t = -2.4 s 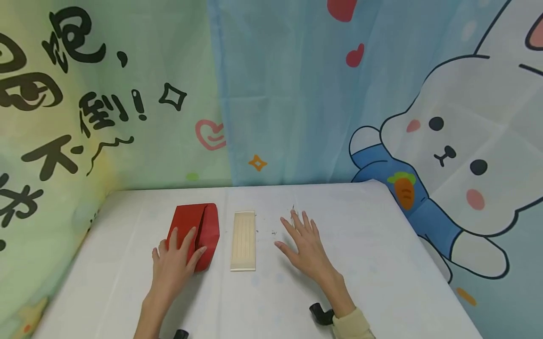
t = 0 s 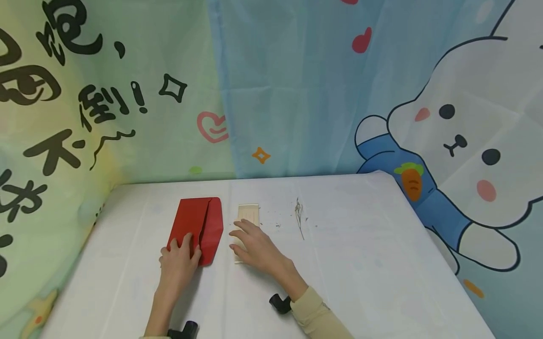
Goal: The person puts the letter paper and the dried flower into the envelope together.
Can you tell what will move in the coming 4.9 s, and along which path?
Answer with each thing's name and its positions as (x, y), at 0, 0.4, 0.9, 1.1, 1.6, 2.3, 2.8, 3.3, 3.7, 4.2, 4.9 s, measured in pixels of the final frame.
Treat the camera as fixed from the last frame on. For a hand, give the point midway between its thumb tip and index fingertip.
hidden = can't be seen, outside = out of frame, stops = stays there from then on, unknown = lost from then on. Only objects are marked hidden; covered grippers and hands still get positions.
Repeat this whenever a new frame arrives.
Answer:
left hand: (208, 240) (209, 240) (208, 240) (208, 239) (213, 236) (215, 245) stops
right hand: (244, 237) (233, 240) (223, 243) (222, 244) (221, 244) (222, 244) (221, 244) (222, 243) (239, 234) (259, 230) (261, 229)

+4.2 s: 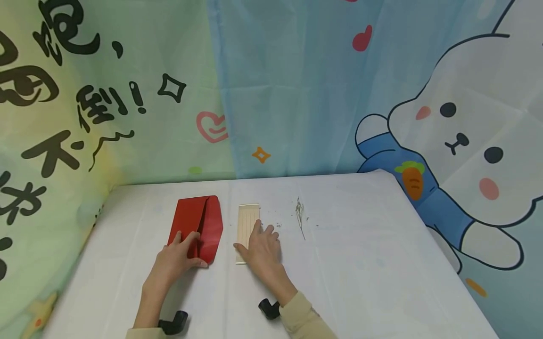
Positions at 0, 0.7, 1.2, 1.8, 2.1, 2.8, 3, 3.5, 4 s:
folded cream letter paper: (247, 233) (250, 231) (249, 232) (246, 235) (247, 236) (239, 232) (235, 230) (223, 227) (215, 227)
right hand: (259, 230) (262, 229) (262, 235) (266, 228) (267, 230) (260, 227) (257, 226) (246, 222) (237, 223)

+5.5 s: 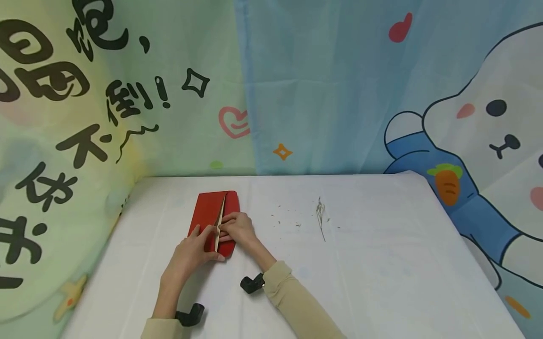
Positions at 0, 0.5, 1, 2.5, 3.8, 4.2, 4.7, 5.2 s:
dried flower sprig: (321, 215) (321, 215) (321, 215) (320, 211) (315, 211) (302, 213) (278, 213) (259, 213)
right hand: (233, 222) (232, 223) (240, 225) (327, 216) (324, 219) (310, 220) (290, 219) (272, 220)

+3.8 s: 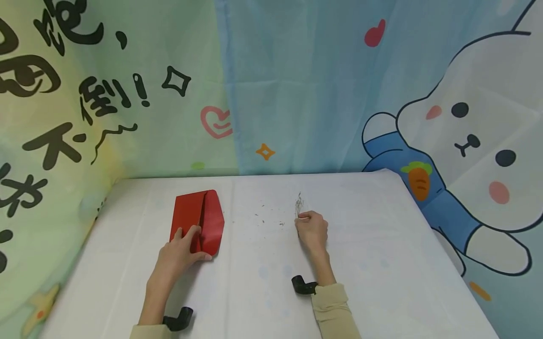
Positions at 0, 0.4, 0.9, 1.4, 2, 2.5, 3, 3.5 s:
dried flower sprig: (299, 209) (285, 211) (262, 212) (244, 212) (223, 212) (210, 213) (202, 215) hidden
right hand: (307, 216) (294, 218) (274, 218) (257, 219) (238, 220) (225, 221) (218, 221) (214, 222)

